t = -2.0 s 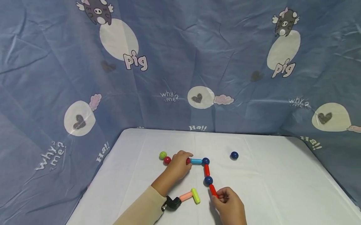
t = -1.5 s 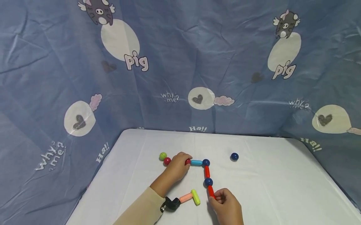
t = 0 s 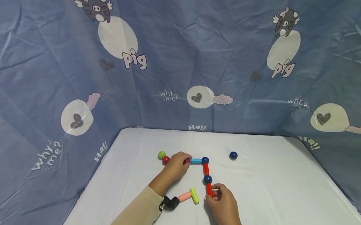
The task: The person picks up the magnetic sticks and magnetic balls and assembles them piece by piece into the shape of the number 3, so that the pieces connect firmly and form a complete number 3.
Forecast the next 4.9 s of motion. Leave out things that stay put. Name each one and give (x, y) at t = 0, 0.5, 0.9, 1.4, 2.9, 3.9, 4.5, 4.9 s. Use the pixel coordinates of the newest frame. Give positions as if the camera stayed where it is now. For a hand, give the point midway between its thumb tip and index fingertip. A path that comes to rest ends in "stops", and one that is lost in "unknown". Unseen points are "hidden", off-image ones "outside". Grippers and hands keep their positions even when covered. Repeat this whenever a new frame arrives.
dark blue magnetic ball: (233, 156) (233, 156) (233, 156) (233, 156) (232, 164) (226, 176) (223, 192) (220, 201)
right hand: (205, 192) (216, 187) (225, 177) (229, 164) (226, 164) (221, 176) (217, 193) (213, 202)

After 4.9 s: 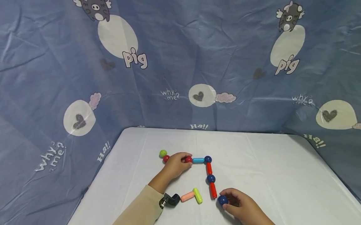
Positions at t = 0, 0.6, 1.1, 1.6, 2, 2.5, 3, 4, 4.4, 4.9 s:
red magnetic stick: (213, 191) (213, 191) (213, 191) (213, 186) (212, 183) (211, 178) stops
dark blue magnetic ball: (223, 201) (218, 202) (216, 202) (216, 198) (214, 195) (214, 189) stops
pink magnetic stick: (187, 196) (187, 196) (187, 196) (187, 196) (187, 196) (187, 196) (188, 197) (190, 188) (192, 190) (196, 186)
joined magnetic sticks and balls: (205, 166) (205, 166) (205, 166) (205, 163) (205, 161) (205, 157) stops
left hand: (188, 160) (188, 160) (188, 160) (185, 159) (184, 180) (183, 200) (184, 201) (183, 189) (185, 190) (190, 188)
right hand: (216, 201) (211, 202) (209, 203) (209, 200) (208, 196) (207, 189) stops

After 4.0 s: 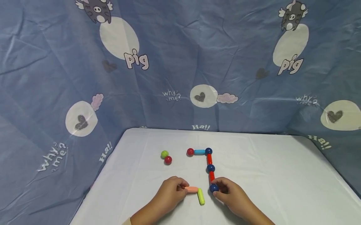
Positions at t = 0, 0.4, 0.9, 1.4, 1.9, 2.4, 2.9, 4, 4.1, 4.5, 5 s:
pink magnetic stick: (191, 189) (193, 191) (197, 188) (202, 188) stops
red magnetic ball: (168, 160) (168, 160) (168, 160) (168, 160) (168, 160) (168, 160) (168, 160) (168, 163) (168, 165) (168, 166) (173, 171)
left hand: (184, 190) (186, 191) (191, 189) (195, 189) (194, 188) (174, 164) (166, 159) (164, 161) (165, 162) (167, 165) (172, 171)

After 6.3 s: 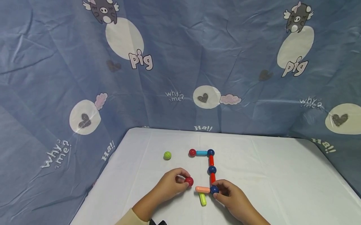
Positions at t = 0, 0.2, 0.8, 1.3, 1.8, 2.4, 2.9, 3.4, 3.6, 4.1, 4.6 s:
lime green magnetic stick: (202, 199) (202, 199) (202, 199) (202, 199) (202, 199) (203, 200) (201, 208) (202, 208) (203, 208) (203, 207) (193, 185)
left hand: (186, 181) (187, 182) (188, 185) (188, 184) (197, 193) (201, 202) (198, 208) (197, 206) (197, 207) (197, 206) (188, 187)

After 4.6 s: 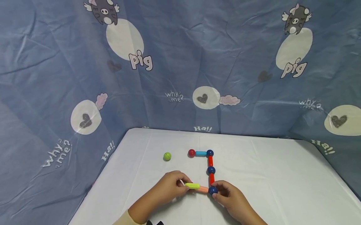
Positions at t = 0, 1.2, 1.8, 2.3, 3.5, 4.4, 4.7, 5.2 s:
lime green magnetic stick: (192, 186) (195, 171) (199, 169) stops
left hand: (187, 187) (189, 172) (193, 171) (195, 171) (180, 155) (163, 152) (164, 153) (166, 157)
right hand: (207, 190) (210, 171) stops

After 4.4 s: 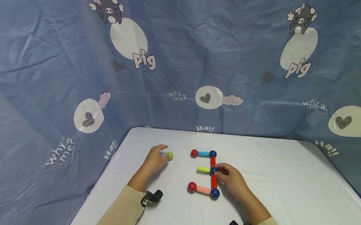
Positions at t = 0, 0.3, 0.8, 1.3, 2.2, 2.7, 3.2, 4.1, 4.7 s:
lime green magnetic ball: (170, 156) (170, 155) (170, 158) (173, 161) (186, 168) (190, 169) stops
left hand: (165, 151) (166, 153) (168, 156) (171, 160) (183, 167) (187, 168) (188, 168) (187, 165) (182, 166)

